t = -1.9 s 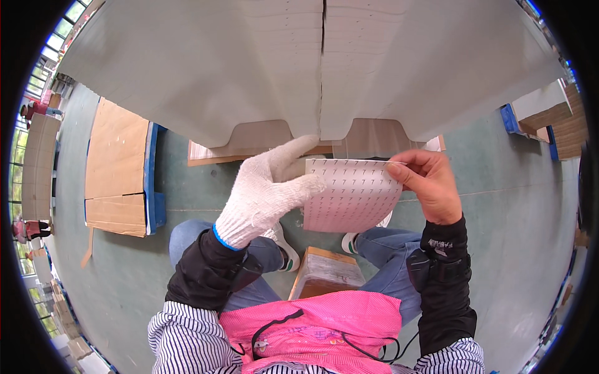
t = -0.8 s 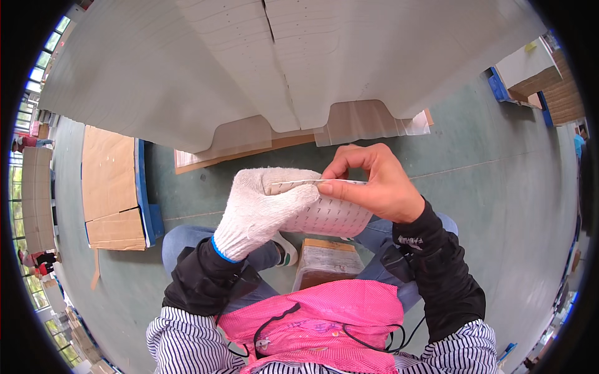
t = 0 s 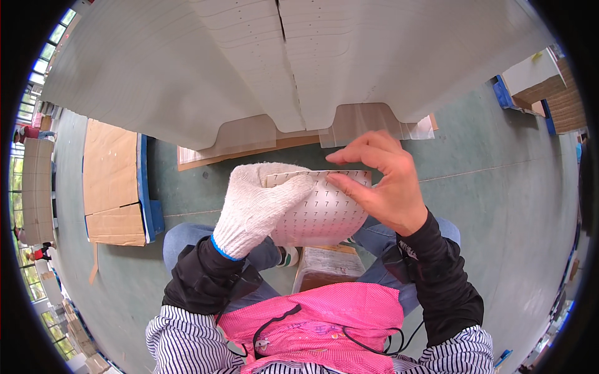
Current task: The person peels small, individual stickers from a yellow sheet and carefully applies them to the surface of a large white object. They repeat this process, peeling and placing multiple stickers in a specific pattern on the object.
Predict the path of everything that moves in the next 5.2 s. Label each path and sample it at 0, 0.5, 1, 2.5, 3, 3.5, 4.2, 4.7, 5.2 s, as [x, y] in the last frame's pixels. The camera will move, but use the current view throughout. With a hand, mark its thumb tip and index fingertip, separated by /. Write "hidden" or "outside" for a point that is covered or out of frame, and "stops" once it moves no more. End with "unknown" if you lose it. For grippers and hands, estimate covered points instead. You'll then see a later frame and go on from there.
sheet of number 7 stickers with yellow backing: [316, 206] [315, 203] [318, 202] [314, 199] [316, 202] [328, 196] [325, 223] [328, 170] [311, 180]
small number 7 sticker: hidden hidden hidden hidden hidden hidden hidden [416, 104] [373, 86]
left hand: [309, 182]/[309, 178] [303, 178]/[303, 176] [303, 180]/[303, 176] [292, 171]/[294, 164] [296, 167]/[300, 161] [312, 180]/[318, 173] [316, 178]/[317, 192] [315, 150]/[305, 163] [294, 167]/[294, 169]
right hand: [337, 178]/[339, 170] [340, 175]/[344, 160] [338, 180]/[339, 173] [346, 166]/[345, 163] [357, 161]/[355, 166] [341, 169]/[344, 152] [323, 177]/[325, 173] [419, 107]/[417, 100] [374, 90]/[376, 88]

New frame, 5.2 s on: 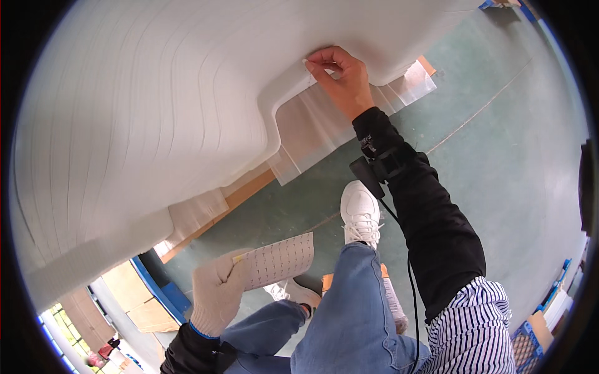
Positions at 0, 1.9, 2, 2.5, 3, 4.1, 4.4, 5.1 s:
sheet of number 7 stickers with yellow backing: [274, 262] [293, 204] [291, 205] [295, 213] [295, 195] [298, 194] [298, 192] [288, 192]
small number 7 sticker: hidden hidden hidden [274, 173] [316, 65] [301, 52] [300, 52] hidden
left hand: [241, 263]/[247, 255] [258, 200]/[252, 208] [260, 201]/[257, 206] [270, 187]/[273, 189] [257, 184]/[265, 197] [258, 183]/[263, 207] [255, 183]/[258, 210] [254, 182]/[249, 201]
right hand: [308, 67]/[310, 61] [291, 163]/[291, 151] [288, 177]/[288, 164] [286, 179]/[288, 169] [317, 77]/[321, 70] [305, 57]/[306, 53] [303, 56]/[306, 53] [287, 167]/[282, 154]

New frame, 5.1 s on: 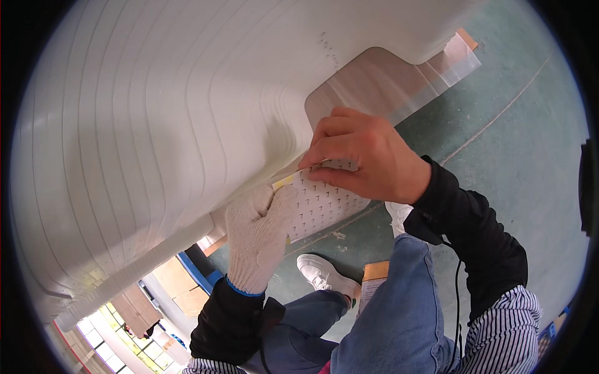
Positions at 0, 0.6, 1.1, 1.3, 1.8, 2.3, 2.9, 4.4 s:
sheet of number 7 stickers with yellow backing: [323, 200] [319, 216] [321, 191] [321, 193] [324, 194] [320, 193] [321, 197] [321, 190]
small number 7 sticker: hidden hidden hidden hidden hidden hidden [304, 168] [334, 42]
left hand: [286, 192]/[282, 211] [280, 188]/[290, 202] [273, 189]/[287, 185] [273, 190]/[285, 188] [274, 190]/[288, 190] [274, 186]/[283, 192] [283, 187]/[273, 212] [274, 182]/[284, 199]
right hand: [319, 176]/[312, 163] [311, 184]/[306, 173] [330, 44]/[331, 41] [325, 44]/[327, 41] [321, 41]/[326, 38] [330, 55]/[340, 53] [320, 168]/[316, 162] [340, 48]/[343, 42]

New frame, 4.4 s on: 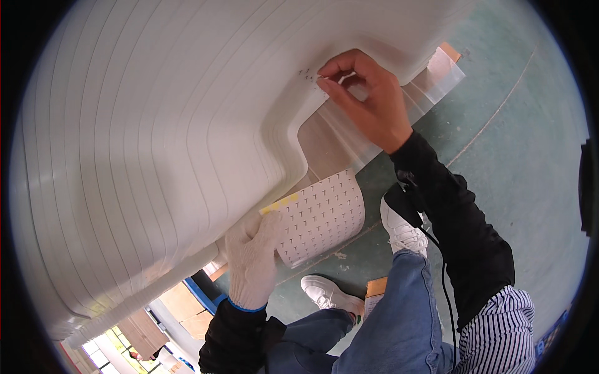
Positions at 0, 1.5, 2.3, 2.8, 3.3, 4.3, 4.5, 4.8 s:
small number 7 sticker: hidden hidden [305, 190] [304, 131] [303, 72] [292, 66] [292, 67] hidden
left hand: [272, 213]/[283, 226] [279, 213]/[273, 241] [275, 211]/[283, 225] [273, 214]/[282, 225] [270, 213]/[282, 222] [274, 213]/[280, 238] [276, 213]/[277, 240] [274, 211]/[273, 230]
right hand: [324, 84]/[327, 77] [322, 60]/[329, 58] [324, 196]/[318, 186] [324, 198]/[312, 190] [308, 82]/[313, 71] [301, 69]/[305, 67] [302, 64]/[313, 62] [325, 87]/[329, 81]

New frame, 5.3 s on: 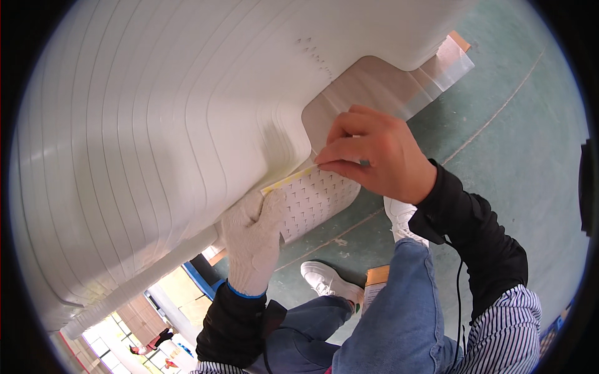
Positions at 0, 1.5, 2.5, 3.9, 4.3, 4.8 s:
small number 7 sticker: [316, 165] [298, 37] hidden hidden hidden hidden
small number 7 sticker: hidden hidden hidden hidden [305, 40] [289, 35]
left hand: [276, 196]/[266, 222] [274, 196]/[279, 221] [271, 198]/[271, 208] [267, 192]/[276, 189] [269, 192]/[280, 190] [268, 190]/[281, 190]
right hand: [335, 166]/[326, 157] [307, 44]/[309, 38] [332, 147]/[325, 136] [328, 155]/[328, 149] [315, 48]/[315, 40] [301, 42]/[299, 35]

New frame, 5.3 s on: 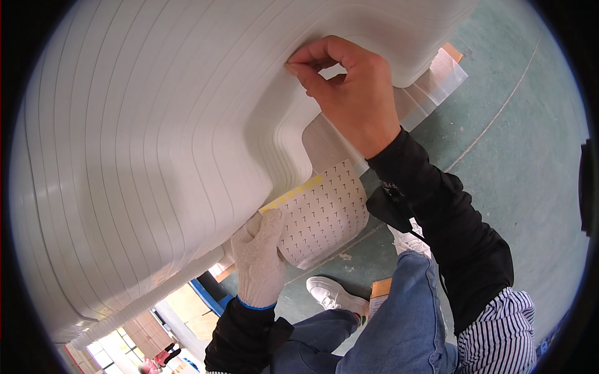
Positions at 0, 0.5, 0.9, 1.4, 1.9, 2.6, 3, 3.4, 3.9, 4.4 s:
sheet of number 7 stickers with yellow backing: [317, 212] [321, 212] [317, 211] [320, 225] [317, 220] [316, 214] stops
small number 7 sticker: hidden hidden [327, 174] [325, 174] [320, 173] [304, 70] [289, 55] stops
right hand: [294, 72]/[305, 64] [327, 77]/[334, 71] [338, 177]/[336, 167] [337, 177]/[337, 168] [340, 181]/[334, 172] [320, 103]/[318, 89] [302, 61]/[302, 55] [300, 61]/[303, 55] [301, 48]/[316, 43] [346, 169]/[341, 159]

